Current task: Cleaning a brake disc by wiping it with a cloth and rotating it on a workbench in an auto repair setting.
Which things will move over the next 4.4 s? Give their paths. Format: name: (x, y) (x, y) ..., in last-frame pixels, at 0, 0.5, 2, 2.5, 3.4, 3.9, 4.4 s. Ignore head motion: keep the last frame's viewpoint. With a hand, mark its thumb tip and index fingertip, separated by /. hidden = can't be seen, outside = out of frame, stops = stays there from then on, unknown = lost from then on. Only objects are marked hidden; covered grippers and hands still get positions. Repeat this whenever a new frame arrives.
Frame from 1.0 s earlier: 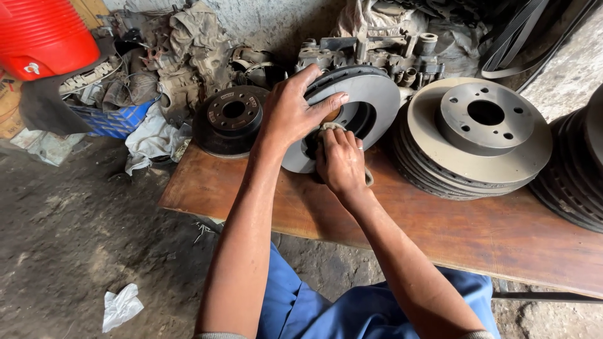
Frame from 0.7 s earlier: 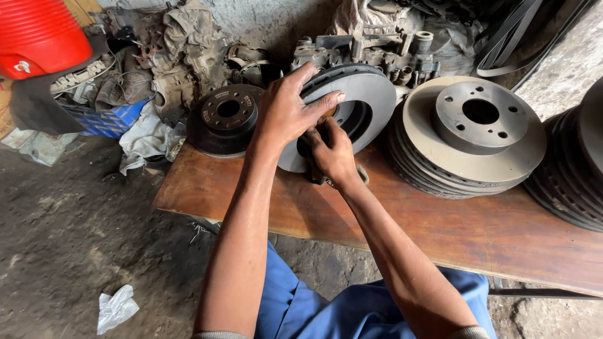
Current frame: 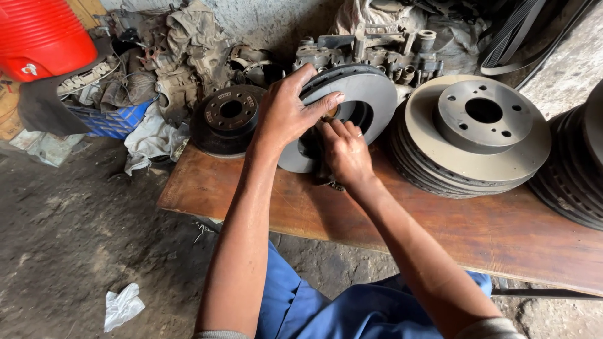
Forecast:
dirty olive-grey cloth: (328, 169) (315, 162) (314, 173) (315, 151) (319, 174) (333, 154) (323, 176)
left hand: (343, 96)/(312, 95) (340, 98)/(313, 62) (348, 94)/(322, 86) (348, 94)/(324, 84) (351, 95)/(331, 74) (353, 93)/(331, 80) (351, 92)/(332, 84)
right hand: (328, 135)/(320, 123) (314, 123)/(308, 123) (333, 124)/(328, 112) (341, 123)/(342, 121) (329, 132)/(326, 120) (371, 125)/(365, 126) (330, 127)/(330, 117)

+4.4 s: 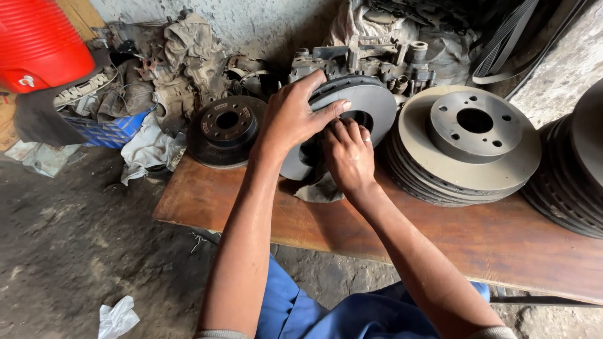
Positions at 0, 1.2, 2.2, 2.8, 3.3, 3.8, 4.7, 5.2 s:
grey vented brake disc: (337, 125) (332, 129) (329, 131) (323, 138) (351, 191) (345, 222) (260, 151) (230, 126)
dirty olive-grey cloth: (320, 186) (308, 186) (343, 193) (351, 214) (388, 272) (371, 315) (304, 233) (270, 211)
left hand: (347, 104)/(328, 96) (340, 91)/(333, 94) (334, 107)/(315, 78) (321, 127)/(300, 117) (347, 229)/(336, 193) (353, 250)/(341, 217) (305, 155)/(268, 158) (261, 121)/(235, 119)
right hand: (327, 137)/(326, 128) (315, 170)/(305, 161) (370, 163)/(367, 160) (375, 141)/(351, 162) (393, 186)/(369, 209) (379, 253)/(371, 251) (294, 161)/(299, 162) (258, 129)/(261, 140)

